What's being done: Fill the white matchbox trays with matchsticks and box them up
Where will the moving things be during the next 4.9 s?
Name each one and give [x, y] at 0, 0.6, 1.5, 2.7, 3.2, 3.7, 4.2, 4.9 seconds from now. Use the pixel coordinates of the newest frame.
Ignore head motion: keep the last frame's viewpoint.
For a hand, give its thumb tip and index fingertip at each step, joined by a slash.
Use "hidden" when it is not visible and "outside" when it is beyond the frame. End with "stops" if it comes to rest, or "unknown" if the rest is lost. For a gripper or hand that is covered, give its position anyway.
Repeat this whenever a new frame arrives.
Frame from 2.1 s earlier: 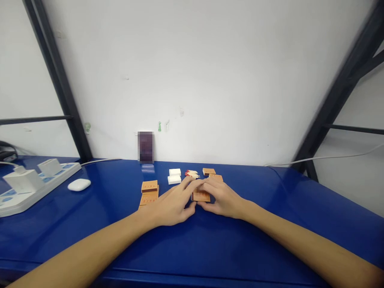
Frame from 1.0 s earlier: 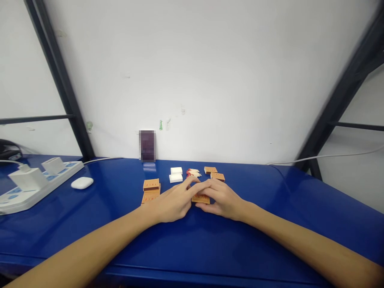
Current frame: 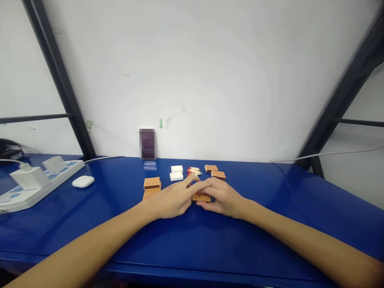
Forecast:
orange matchbox: [202, 196] [165, 192] [150, 198] hidden hidden hidden hidden hidden
white matchbox tray: [176, 176] [176, 176] [174, 177] [188, 201] stops
left hand: [190, 197]/[212, 183] [156, 160]/[162, 161] [173, 180]/[180, 178] [182, 179]/[184, 180] [181, 183]/[183, 186] [180, 182]/[182, 185] [179, 184]/[183, 185] [182, 185]/[185, 186]
right hand: [199, 201]/[197, 195] [164, 199]/[161, 194] [201, 181]/[195, 180] [202, 185]/[199, 186] [202, 185]/[199, 187] [201, 185]/[196, 185] stops

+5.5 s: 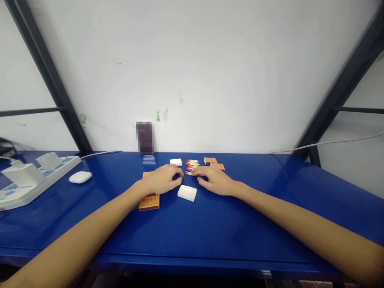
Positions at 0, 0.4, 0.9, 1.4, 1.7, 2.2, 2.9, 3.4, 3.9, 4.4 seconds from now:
left hand: [181, 178]/[184, 178] [182, 178]/[186, 175] [182, 179]/[186, 176] [182, 179]/[189, 172] [182, 179]/[184, 179] stops
right hand: [199, 179]/[190, 177] [202, 176]/[199, 175] [202, 173]/[205, 177] [202, 172]/[200, 176] [199, 176]/[193, 177] [202, 176]/[195, 178] [204, 175]/[197, 175] stops

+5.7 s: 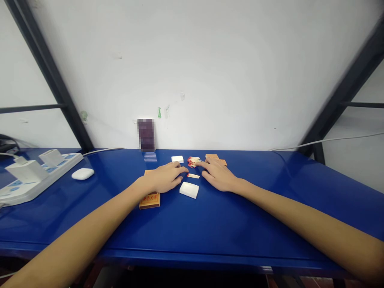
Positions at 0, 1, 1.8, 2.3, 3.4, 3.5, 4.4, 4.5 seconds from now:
right hand: [203, 170]/[194, 165] [202, 172]/[192, 169] [201, 172]/[192, 171] [202, 171]/[192, 170] [201, 174]/[194, 174] stops

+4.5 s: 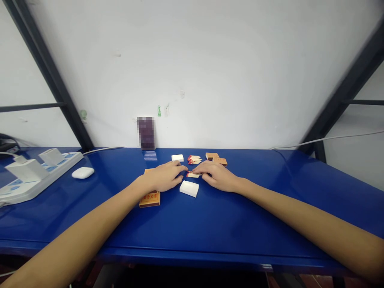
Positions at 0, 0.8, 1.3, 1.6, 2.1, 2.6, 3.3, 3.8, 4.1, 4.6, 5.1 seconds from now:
left hand: [184, 176]/[189, 172] [182, 175]/[190, 172] [183, 176]/[189, 172] [183, 176]/[189, 172] [183, 175]/[189, 172] [181, 175]/[189, 172] [172, 170]/[186, 167] stops
right hand: [203, 174]/[191, 174] [206, 169]/[204, 176] [205, 171]/[201, 178] [205, 171]/[200, 177] [207, 169]/[201, 174] [205, 171]/[197, 174] [201, 172]/[192, 165] [201, 172]/[192, 169] stops

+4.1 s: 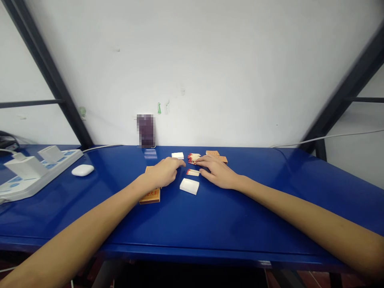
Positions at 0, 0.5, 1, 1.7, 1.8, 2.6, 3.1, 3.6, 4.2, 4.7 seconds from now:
right hand: [200, 170]/[191, 166] [200, 170]/[192, 167] [201, 170]/[192, 168] [201, 169]/[189, 166] [201, 170]/[190, 166] [199, 172]/[191, 171] [197, 174]/[193, 175] stops

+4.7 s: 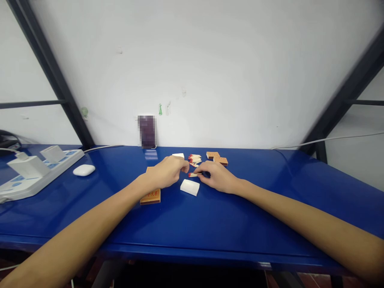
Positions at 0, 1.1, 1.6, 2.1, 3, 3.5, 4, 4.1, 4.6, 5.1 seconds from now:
left hand: [174, 170]/[185, 174] [179, 168]/[195, 167] [178, 169]/[193, 172] [178, 171]/[192, 175] [195, 177]/[197, 173] [186, 175]/[194, 176] [184, 177]/[199, 179] [185, 177]/[198, 179] stops
right hand: [198, 175]/[193, 176] [201, 174]/[198, 176] [201, 175]/[200, 176] [202, 174]/[201, 176] [202, 174]/[201, 176] [201, 174]/[199, 176] [201, 174]/[198, 176] [201, 174]/[198, 176] [199, 174]/[194, 173] [198, 174]/[193, 174]

